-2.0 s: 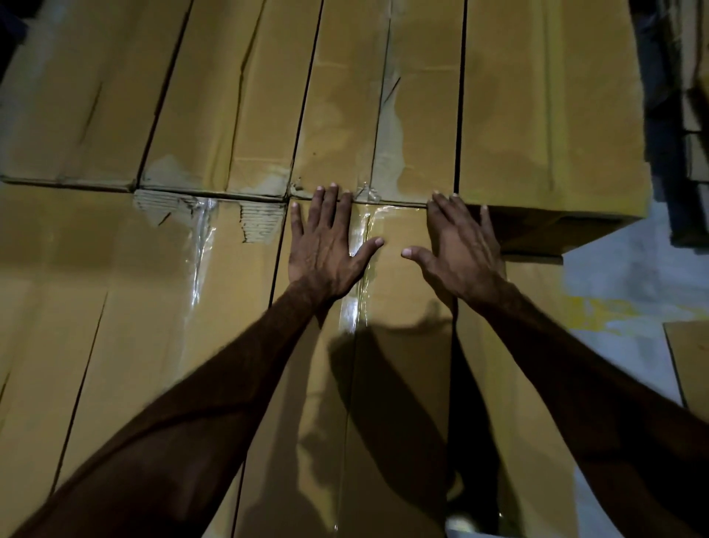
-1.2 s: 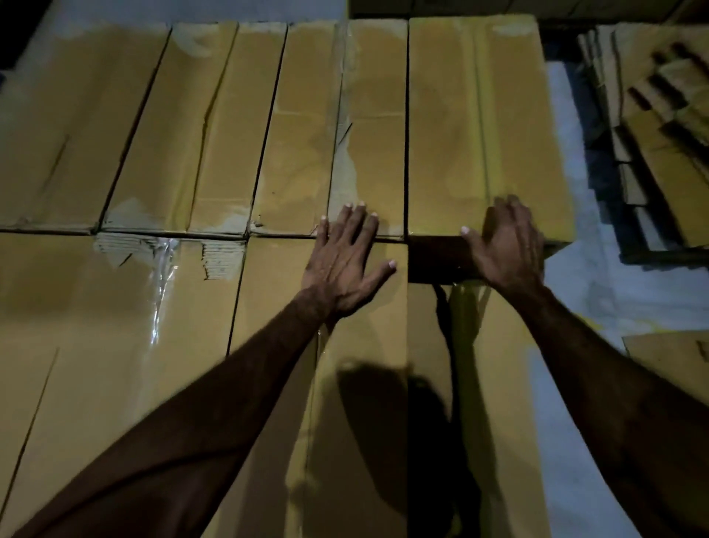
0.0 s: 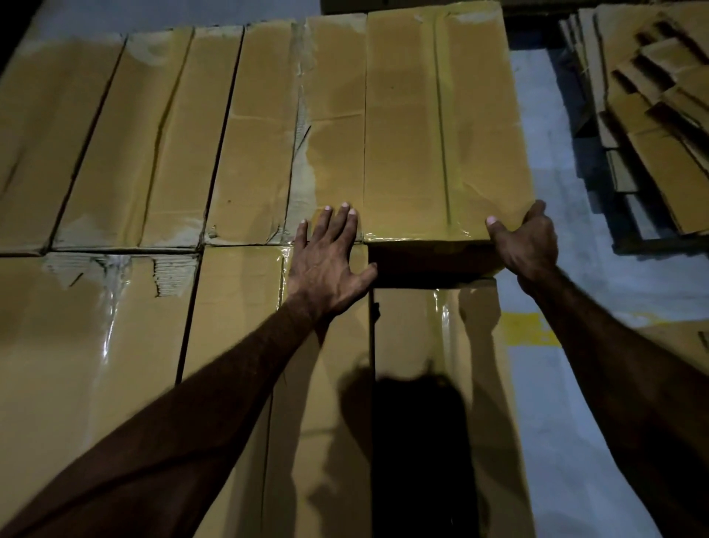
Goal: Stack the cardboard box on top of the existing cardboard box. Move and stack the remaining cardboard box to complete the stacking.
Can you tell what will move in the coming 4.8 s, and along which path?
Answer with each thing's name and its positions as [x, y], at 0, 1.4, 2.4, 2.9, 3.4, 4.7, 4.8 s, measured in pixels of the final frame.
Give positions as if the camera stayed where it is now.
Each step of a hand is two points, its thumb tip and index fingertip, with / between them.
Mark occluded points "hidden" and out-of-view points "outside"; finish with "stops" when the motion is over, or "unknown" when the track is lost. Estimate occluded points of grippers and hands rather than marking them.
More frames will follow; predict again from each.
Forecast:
cardboard box with yellowish tape: [443, 128] [453, 191] stops
left hand: [375, 261]/[349, 209] [372, 317]/[344, 260] [337, 511]/[316, 445] unknown
right hand: [489, 216]/[533, 209] [477, 384]/[495, 379] [500, 500]/[522, 459] outside unknown

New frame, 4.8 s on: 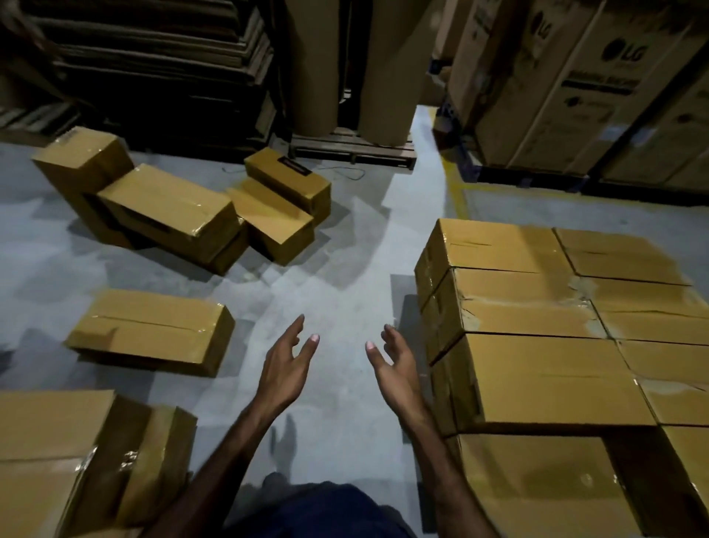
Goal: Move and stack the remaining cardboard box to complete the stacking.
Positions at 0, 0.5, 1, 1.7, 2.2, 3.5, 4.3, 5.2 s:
cardboard box with clear tape: [58, 460] [58, 460] [58, 460] [58, 460] outside [315, 341] [521, 395] [645, 536]
left hand: [315, 333]/[301, 313] [221, 315]/[210, 303] [73, 375]/[54, 377] outside outside [279, 367]/[269, 356] [475, 356]/[480, 336] [637, 483]/[593, 448]
right hand: [367, 341]/[386, 322] [275, 322]/[293, 303] [145, 323]/[151, 302] [44, 392]/[56, 373] [35, 401]/[64, 382] [371, 332]/[383, 338] [555, 478]/[553, 485] outside

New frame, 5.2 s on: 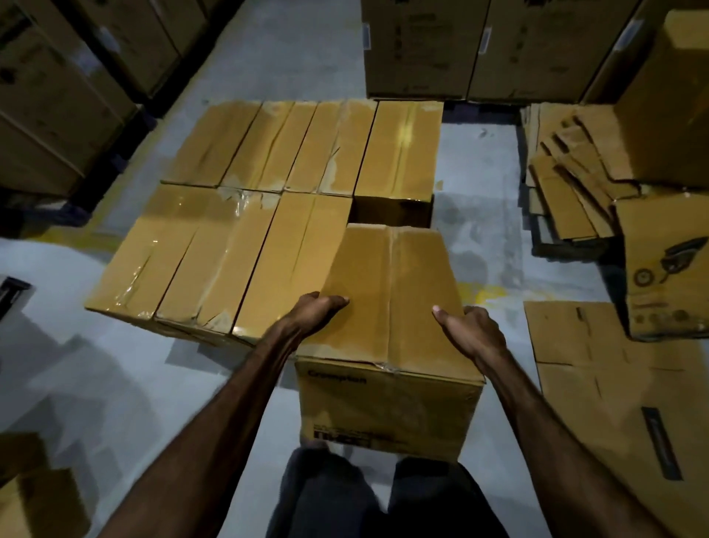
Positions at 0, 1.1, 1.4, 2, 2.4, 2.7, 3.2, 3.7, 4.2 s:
cardboard box with clear tape: [390, 311] [377, 279] stops
left hand: [354, 294]/[334, 297] [334, 308]/[330, 289] [335, 310]/[331, 289] [339, 307]/[338, 291] [340, 308]/[336, 291] [344, 306]/[339, 288] [335, 330]/[331, 309] [316, 357]/[323, 322] [326, 365]/[326, 335]
right hand: [434, 302]/[448, 323] [409, 320]/[424, 308] [411, 326]/[422, 309] [409, 315]/[420, 302] [411, 322]/[421, 305] [409, 323]/[420, 305] [404, 330]/[420, 319] [401, 348]/[417, 342] [406, 351]/[416, 349]

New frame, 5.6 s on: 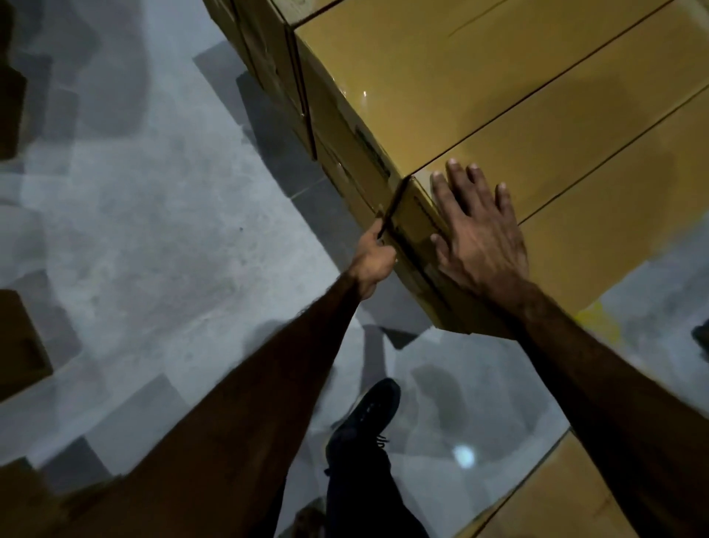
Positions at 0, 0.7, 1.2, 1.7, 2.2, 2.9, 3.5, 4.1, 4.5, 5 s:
left hand: [399, 257]/[392, 226] [403, 251]/[397, 227] [415, 313]/[414, 287] [554, 328]/[578, 314] [541, 321]/[580, 304] outside unknown

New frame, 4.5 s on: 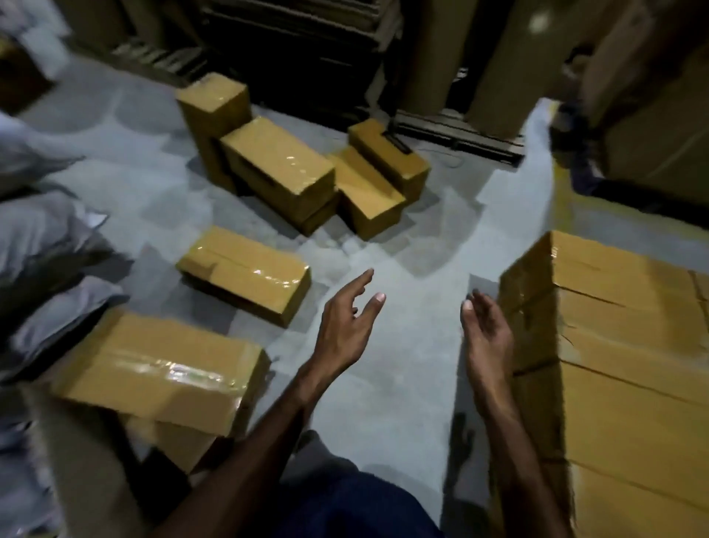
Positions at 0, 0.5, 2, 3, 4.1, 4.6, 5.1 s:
cardboard box with glossy yellow tape: [161, 372] [161, 372] [193, 370] [425, 300] [575, 337] [565, 256] [551, 193]
left hand: [381, 292]/[371, 267] [203, 320]/[190, 308] [139, 384]/[144, 401] [383, 293]/[371, 267] [565, 263]/[583, 240] [571, 193]/[576, 181] [560, 135]/[561, 125]
right hand: [463, 304]/[472, 290] [276, 278]/[283, 264] [197, 339]/[202, 339] [499, 332]/[506, 334] [663, 400]/[686, 409] [642, 276]/[650, 278] [625, 189]/[628, 191]

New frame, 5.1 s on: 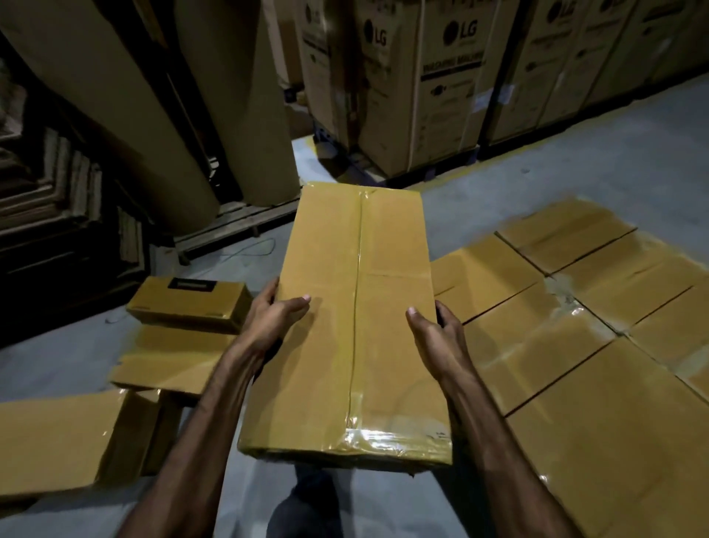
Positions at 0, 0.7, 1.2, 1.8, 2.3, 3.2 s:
cardboard box with glossy yellow tape: [352, 322] [385, 213] [429, 168] [500, 164] [524, 162] [593, 183]
left hand: [306, 299]/[299, 279] [365, 188]/[369, 180] [414, 145]/[418, 136] [491, 141]/[499, 133] [516, 138]/[524, 137] [557, 172]/[565, 165]
right hand: [410, 310]/[413, 303] [425, 221]/[432, 218] [463, 177]/[465, 178] [527, 171]/[533, 184] [552, 164]/[558, 182] [617, 194]/[624, 198]

